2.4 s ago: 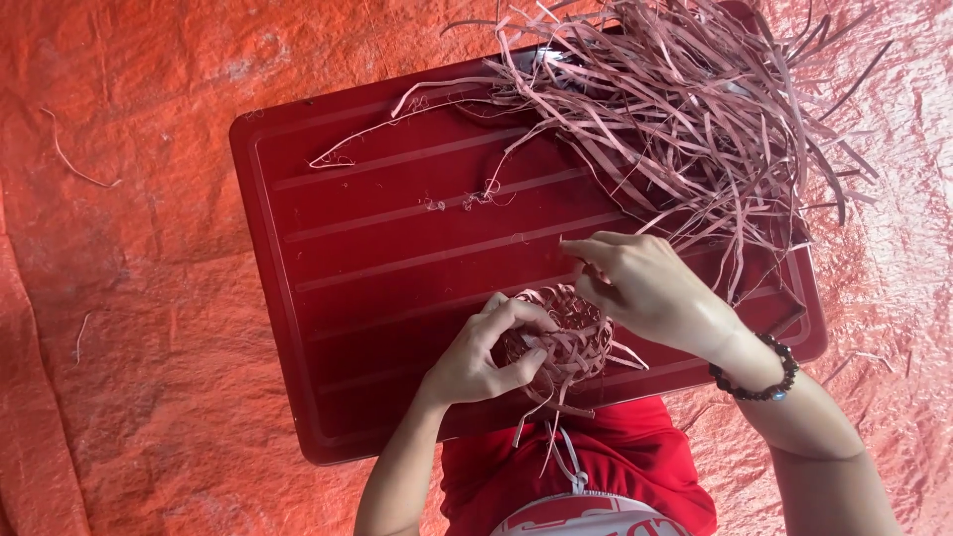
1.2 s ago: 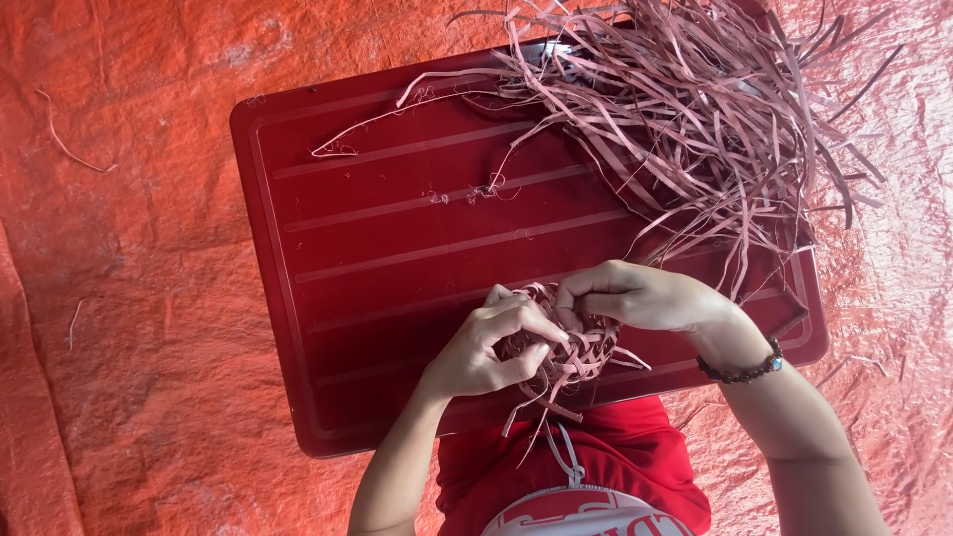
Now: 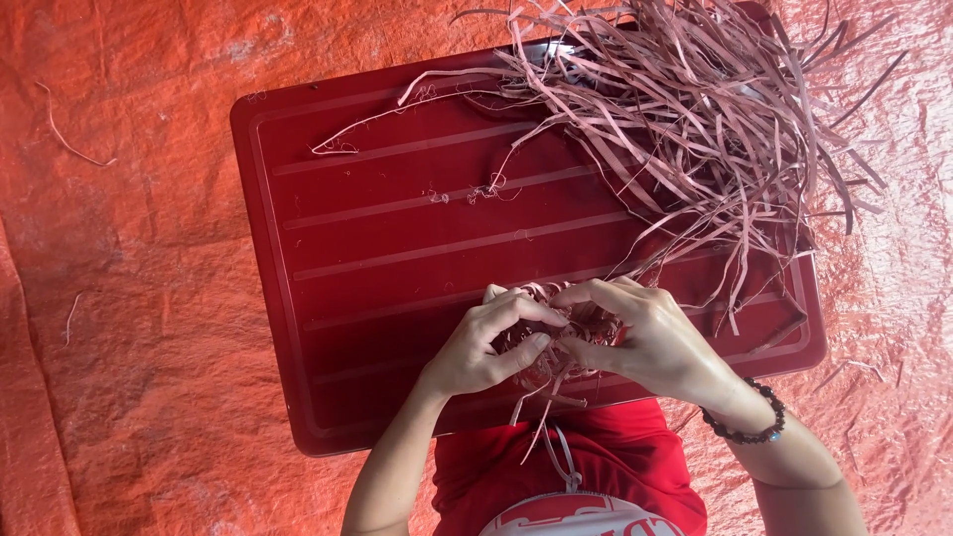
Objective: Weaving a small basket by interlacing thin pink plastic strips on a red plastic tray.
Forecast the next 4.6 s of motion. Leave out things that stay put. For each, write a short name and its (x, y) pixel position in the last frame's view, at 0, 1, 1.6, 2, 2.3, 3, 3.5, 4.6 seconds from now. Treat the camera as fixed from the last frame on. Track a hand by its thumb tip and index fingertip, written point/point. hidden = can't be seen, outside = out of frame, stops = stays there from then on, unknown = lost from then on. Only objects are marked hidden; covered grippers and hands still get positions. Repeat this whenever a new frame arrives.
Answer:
left hand: (547, 339)/(561, 325) (551, 343)/(567, 328) (550, 344)/(562, 328) (548, 338)/(562, 319) (538, 324)/(543, 290) (541, 351)/(526, 322) (527, 339)/(518, 302) (523, 344)/(511, 319)
right hand: (563, 345)/(554, 300) (566, 350)/(552, 292) (566, 354)/(533, 292) (570, 346)/(529, 280) (580, 287)/(556, 290) (565, 301)/(533, 289) (565, 288)/(535, 283) (547, 318)/(525, 293)

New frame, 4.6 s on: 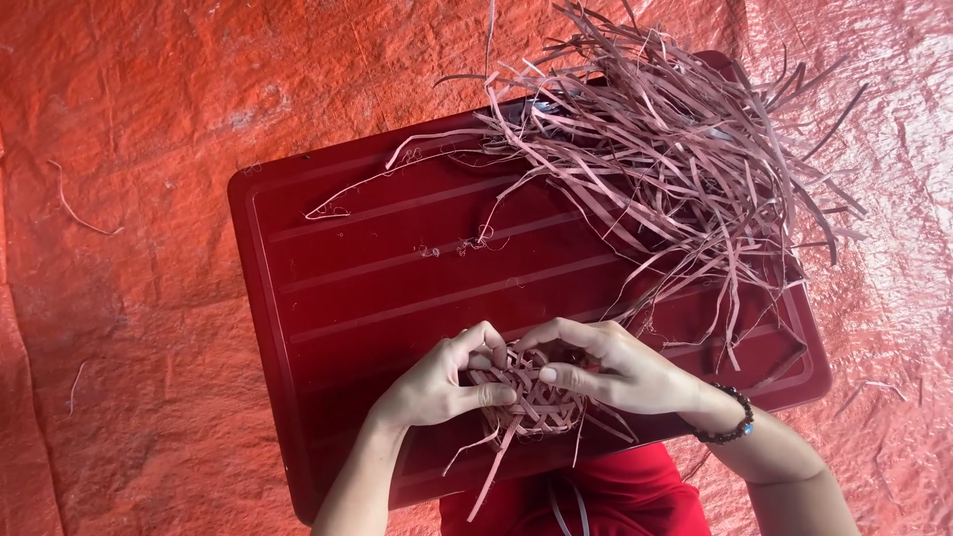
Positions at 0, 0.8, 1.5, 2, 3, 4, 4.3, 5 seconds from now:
small pink woven basket: (532, 390) (545, 397) (548, 394) (547, 393) (542, 361) (540, 363) (541, 363) (552, 347)
left hand: (519, 397)/(506, 372) (519, 399)/(516, 376) (521, 389)/(513, 364) (525, 385)/(515, 364) (520, 379)/(519, 358) (526, 398)/(524, 389) (526, 395)/(520, 389) (509, 367)/(524, 339)
right hand: (537, 373)/(515, 348) (540, 368)/(522, 352) (542, 361)/(528, 353) (547, 371)/(529, 359) (555, 338)/(537, 336) (549, 370)/(540, 364) (548, 367)/(537, 360) (576, 337)/(565, 336)

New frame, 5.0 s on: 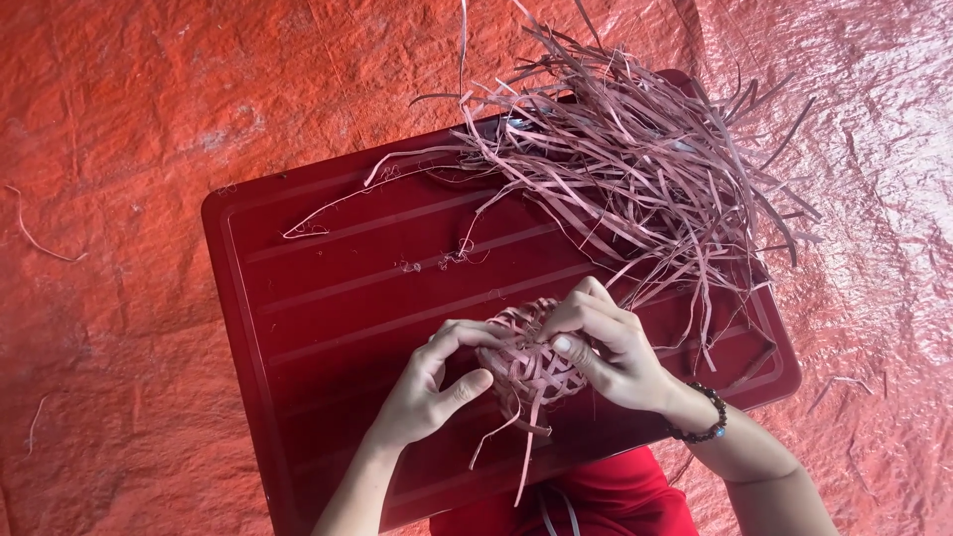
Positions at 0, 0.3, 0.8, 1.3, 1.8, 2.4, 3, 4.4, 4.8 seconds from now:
small pink woven basket: (533, 354) (534, 357) (517, 352) (523, 357) (536, 364) (524, 368) (525, 376) (541, 381) (538, 370)
left hand: (492, 377)/(505, 348) (490, 370)/(498, 338) (483, 370)/(487, 356) (490, 378)/(493, 366) (506, 399)/(497, 360) (512, 410)/(506, 346) (516, 419)/(509, 350) (496, 416)/(501, 403) (480, 399)/(492, 373)
right hand: (556, 344)/(546, 343) (565, 327)/(547, 328) (547, 347)/(533, 350) (551, 353)/(536, 359) (570, 317)/(560, 329) (552, 371)/(549, 349) (546, 383)/(526, 365) (591, 310)/(553, 317) (570, 305)/(553, 317)

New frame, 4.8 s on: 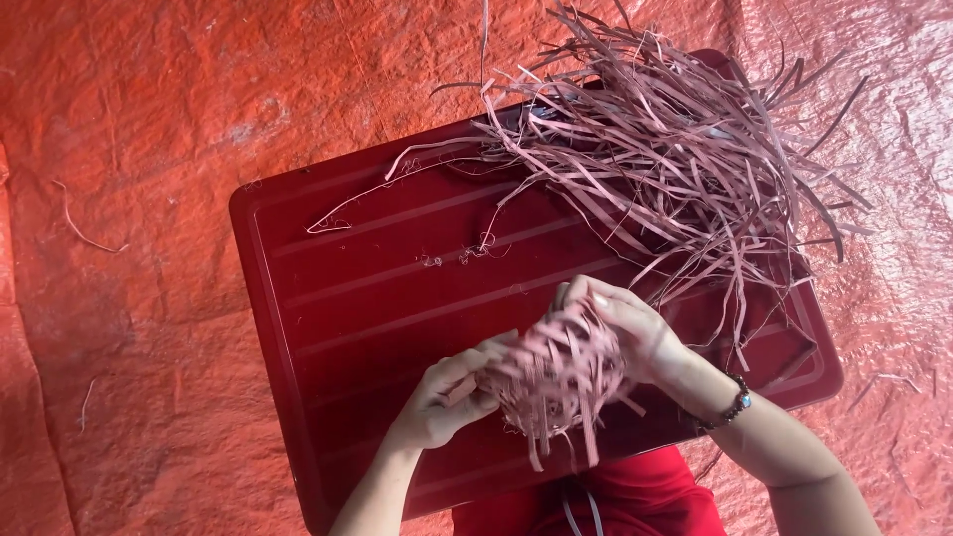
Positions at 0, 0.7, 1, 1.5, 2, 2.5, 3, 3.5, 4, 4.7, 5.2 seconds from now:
small pink woven basket: (557, 369) (512, 326) (523, 322) (513, 326) (526, 325) (511, 312) (496, 301) (496, 302) (505, 311) (514, 319) (522, 328)
left hand: (497, 397)/(509, 372) (490, 392)/(486, 373) (515, 389)/(509, 379) (515, 377)/(512, 373) (518, 384)/(525, 371) (499, 362)/(506, 350) (480, 348)/(490, 329) (473, 351)/(477, 348) (480, 362)/(486, 339) (492, 382)/(489, 331) (507, 382)/(503, 314)
right hand: (591, 302)/(574, 315) (653, 247)/(648, 235) (577, 381)/(580, 349) (545, 356)/(554, 345) (584, 334)/(594, 310) (575, 336)/(569, 328) (579, 353)/(577, 343) (570, 341)/(570, 347) (577, 349)/(576, 351) (588, 329)/(585, 303) (594, 341)/(615, 294)

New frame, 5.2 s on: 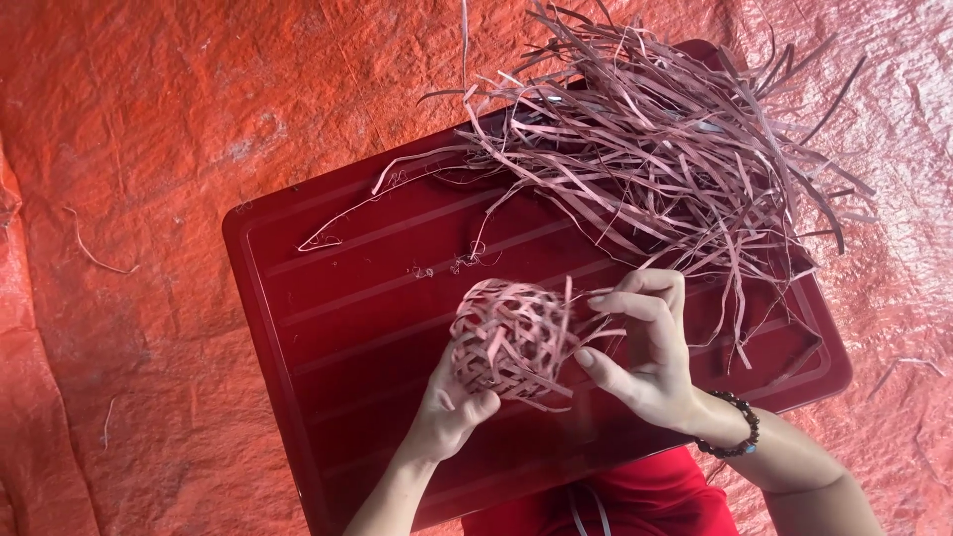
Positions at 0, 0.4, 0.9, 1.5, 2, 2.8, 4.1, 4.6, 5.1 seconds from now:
small pink woven basket: (511, 339) (515, 321) (514, 317) (507, 314) (507, 318) (508, 367) (511, 355) (517, 354) (523, 357)
left hand: (496, 396)/(493, 324) (500, 396)/(492, 377) (500, 390)/(505, 365) (503, 387)/(504, 362) (498, 391)/(504, 361) (492, 420)/(507, 351) (488, 394)/(501, 369) (492, 386)/(505, 355) (503, 396)/(525, 361)
right hand: (581, 352)/(600, 303) (590, 340)/(576, 334) (584, 364)/(591, 377) (593, 362)/(605, 374) (587, 364)/(603, 379) (565, 379)/(569, 382) (562, 377)/(570, 373) (566, 380)/(578, 380) (574, 385)/(584, 383)

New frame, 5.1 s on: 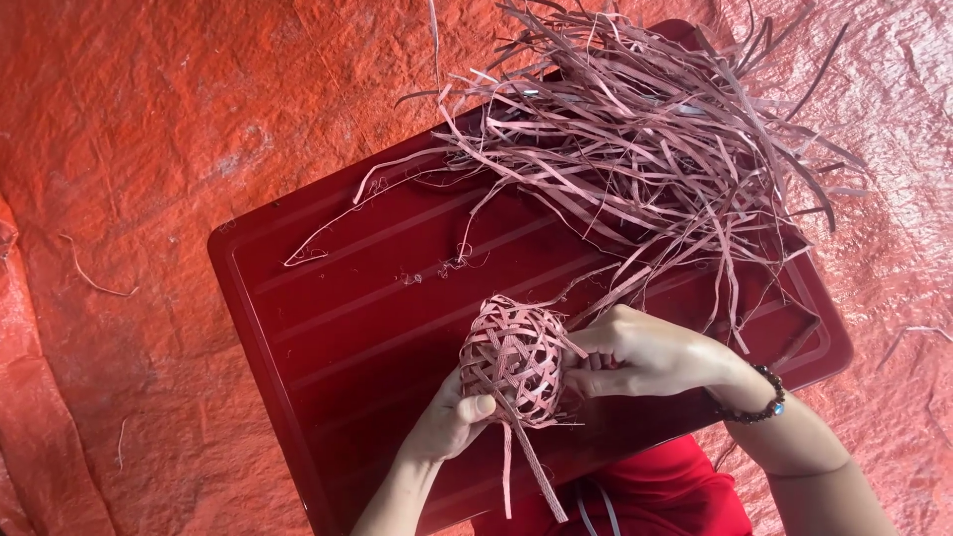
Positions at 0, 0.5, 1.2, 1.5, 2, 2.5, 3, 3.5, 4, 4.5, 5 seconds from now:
small pink woven basket: (514, 360) (511, 359) (494, 346) (502, 357) (495, 354) (485, 346) (472, 327) (489, 329) stops
left hand: (497, 400)/(518, 362) (500, 399)/(521, 353) (467, 376)/(489, 342) (480, 379)/(503, 351) (461, 363)/(495, 333) (442, 360)/(472, 326) (449, 356)/(458, 318) (486, 383)/(501, 335) (492, 387)/(497, 350) (500, 393)/(509, 354) (497, 393)/(501, 358)
right hand: (564, 387)/(575, 383) (561, 381)/(575, 376) (558, 407)/(561, 379) (553, 392)/(557, 386) (548, 394)/(553, 355) (553, 367)/(557, 362) (546, 355)/(539, 355) (548, 362)/(539, 349) (553, 359)/(545, 341) (553, 366)/(561, 348) (554, 363)/(546, 353)

